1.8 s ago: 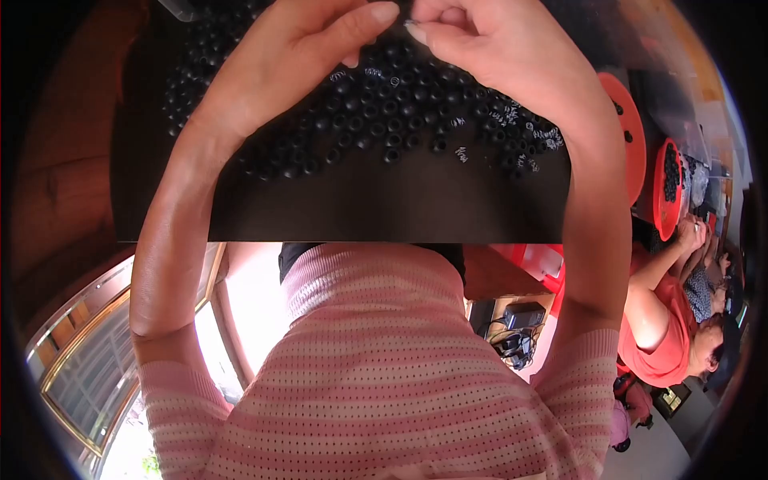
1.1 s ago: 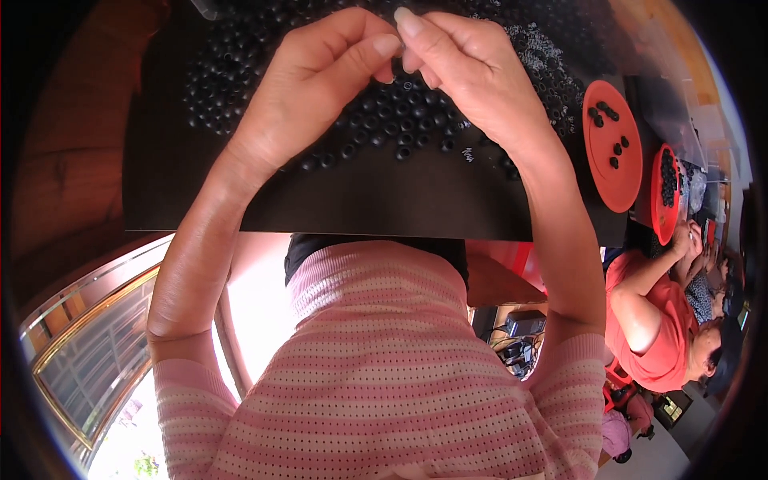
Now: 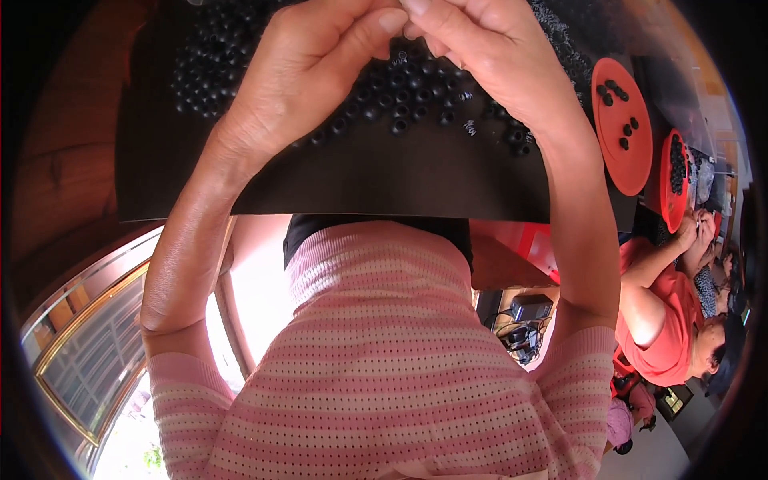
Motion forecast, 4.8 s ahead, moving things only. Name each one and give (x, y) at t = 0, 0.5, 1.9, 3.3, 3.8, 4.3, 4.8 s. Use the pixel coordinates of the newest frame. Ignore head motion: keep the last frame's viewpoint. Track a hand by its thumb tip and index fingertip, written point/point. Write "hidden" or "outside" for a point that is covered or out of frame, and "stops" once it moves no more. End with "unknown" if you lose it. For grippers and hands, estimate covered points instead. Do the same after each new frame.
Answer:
black plastic cord-lock barrel: hidden hidden hidden hidden (415, 88) (414, 91) (409, 125)
small metal coil spring: (379, 32) (380, 51) hidden hidden hidden hidden hidden
left hand: (430, 10)/(415, 27) (374, 61)/(365, 71) (427, 212)/(417, 203) (363, 58)/(411, 75) (374, 62)/(413, 77) (383, 70)/(411, 96) (393, 121)/(409, 121)
right hand: outside/(432, 38) (417, 73)/(411, 68) outside (401, 76)/(406, 67) (419, 103)/(411, 67) (427, 104)/(429, 86) (427, 130)/(435, 124)

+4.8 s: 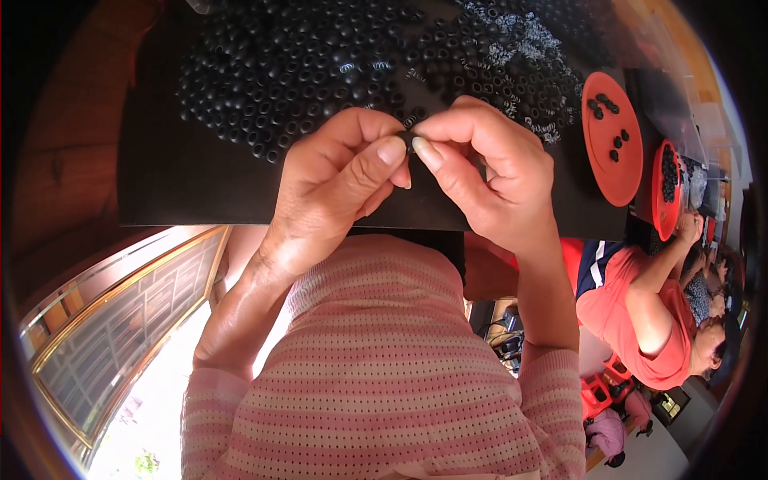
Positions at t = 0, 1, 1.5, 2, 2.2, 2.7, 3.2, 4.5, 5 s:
black plastic cord-lock barrel: (407, 140) (383, 153) (392, 162) (381, 131) (378, 127) (366, 132) (377, 146) stops
small metal coil spring: hidden (416, 71) (414, 68) (415, 78) (401, 102) (389, 124) (377, 144) (372, 140) (381, 146)
left hand: (392, 136)/(407, 137) (380, 158)/(380, 157) (393, 170)/(393, 168) (354, 116)/(385, 125) (351, 112)/(383, 130) (341, 119)/(369, 136) (353, 132)/(380, 144) (346, 126)/(380, 141) (354, 132)/(384, 141)
right hand: (424, 145)/(431, 141) (453, 109)/(454, 98) (439, 74)/(449, 70) (438, 90)/(427, 81) (414, 90)/(399, 88) (381, 141)/(361, 118) (467, 25)/(464, 11) (418, 94)/(401, 79) (428, 148)/(424, 129)

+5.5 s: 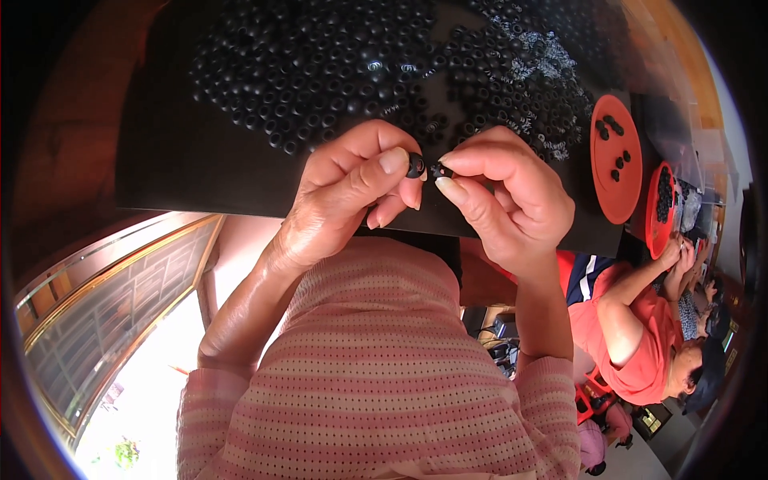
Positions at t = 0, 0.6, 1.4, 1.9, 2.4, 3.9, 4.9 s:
black plastic cord-lock barrel: (414, 166) (422, 173) (425, 173) (428, 172) (423, 193) (403, 217) (605, 145)
small black plastic plunger: (440, 172) (434, 181) (429, 181) (431, 181) (428, 199) hidden hidden
left hand: (393, 144)/(417, 160) (406, 145)/(427, 170) (408, 141)/(427, 172) (415, 145)/(428, 177) (409, 163)/(415, 200) (384, 199)/(386, 208) (446, 212)/(422, 235)
right hand: (444, 178)/(453, 162) (437, 183)/(446, 173) (435, 188)/(440, 173) (424, 190)/(441, 171) (416, 211)/(423, 168) (401, 224)/(424, 214) (521, 140)/(522, 107)

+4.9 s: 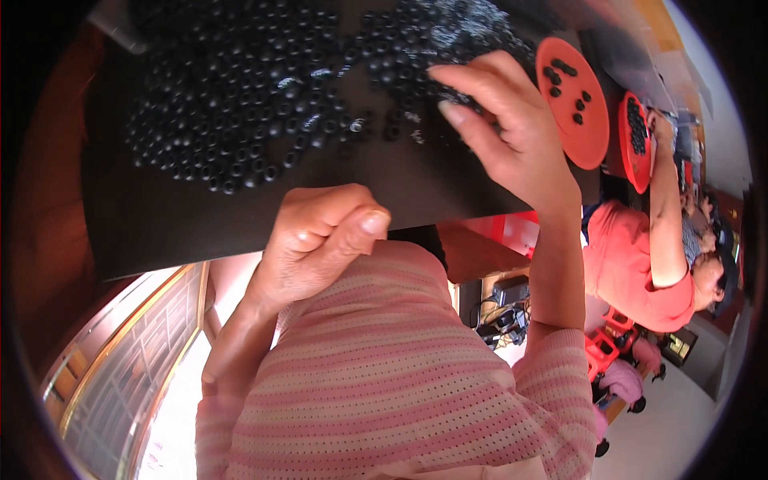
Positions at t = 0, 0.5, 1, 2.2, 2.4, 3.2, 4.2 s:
black plastic cord-lock barrel: hidden hidden hidden (345, 130) (349, 149) (360, 182) (296, 181)
left hand: (382, 210)/(371, 237) (388, 224)/(373, 241) (393, 223)/(364, 238) (312, 134)/(339, 156) (317, 140)/(352, 158) (365, 195)/(363, 184) (304, 186)/(304, 189)
right hand: (453, 109)/(444, 75) (397, 41)/(379, 13) outside (358, 135)/(330, 106) (358, 159)/(331, 123) (384, 179)/(381, 168) (414, 111)/(409, 96)

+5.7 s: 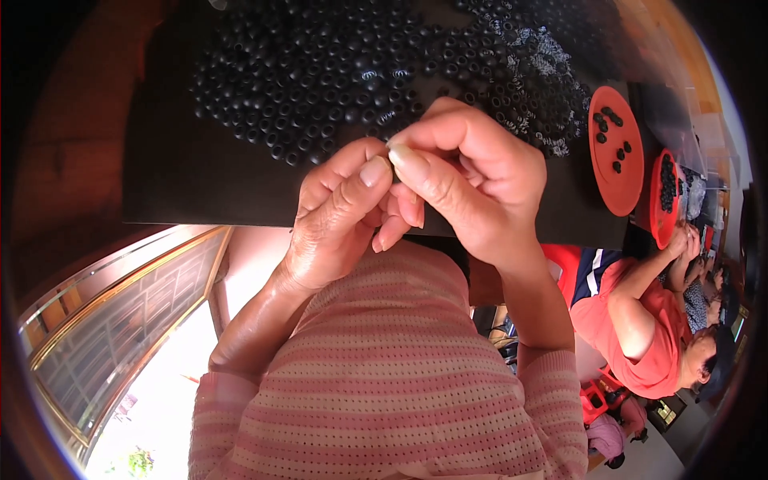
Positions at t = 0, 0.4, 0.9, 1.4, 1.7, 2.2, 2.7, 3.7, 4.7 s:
black plastic cord-lock barrel: (394, 172) (401, 172) (401, 173) (411, 171) (409, 173) (399, 165) (408, 169) (427, 192) (431, 208)
small black plastic plunger: hidden hidden hidden hidden hidden (440, 119) (445, 166) (436, 199) (428, 220)
small metal coil spring: (389, 145) (397, 161) (406, 177) (416, 177) (414, 179) (402, 168) (405, 171) hidden hidden
left hand: (369, 150)/(409, 175) (375, 158)/(414, 171) (391, 166)/(415, 185) (404, 175)/(428, 181) (401, 177)/(426, 183) (377, 151)/(412, 175) (380, 148)/(409, 182) (400, 162)/(431, 197) (414, 176)/(404, 232)
right hand: (401, 153)/(402, 150) (413, 194)/(408, 156) (478, 84)/(471, 71) (464, 87)/(458, 77) (457, 102)/(456, 91) (451, 130)/(451, 119) (462, 170)/(456, 154) (429, 210)/(443, 190) (418, 235)/(431, 189)

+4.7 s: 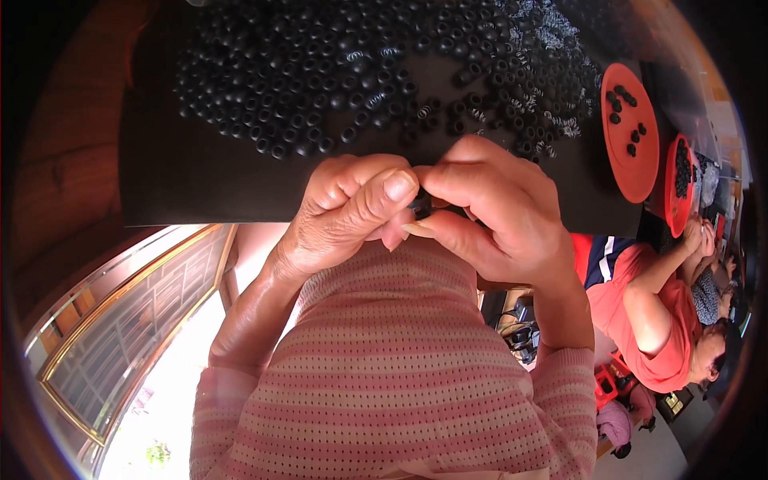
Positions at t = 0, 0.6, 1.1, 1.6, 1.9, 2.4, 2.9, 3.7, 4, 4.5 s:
black plastic cord-lock barrel: (420, 202) (439, 201) (625, 129) (634, 143) (640, 152) stops
black plastic cord-lock barrel: hidden hidden hidden hidden hidden hidden hidden (392, 122) (404, 139) (387, 159)
left hand: (402, 165)/(397, 225) (431, 172)/(409, 224) (395, 166)/(392, 232) (439, 204)/(405, 238) (441, 206)/(405, 235) (444, 209)/(391, 225) (449, 212)/(394, 225) (361, 101)/(400, 131) (371, 119)/(414, 153) (370, 143)/(390, 179)
right hand: (411, 229)/(422, 178) (432, 217)/(449, 195) (609, 139)/(621, 124) (555, 83)/(550, 55) (446, 9)/outside outside (455, 6)/outside (414, 132)/(395, 104) (424, 138)/(418, 124) (489, 94)/(489, 84)

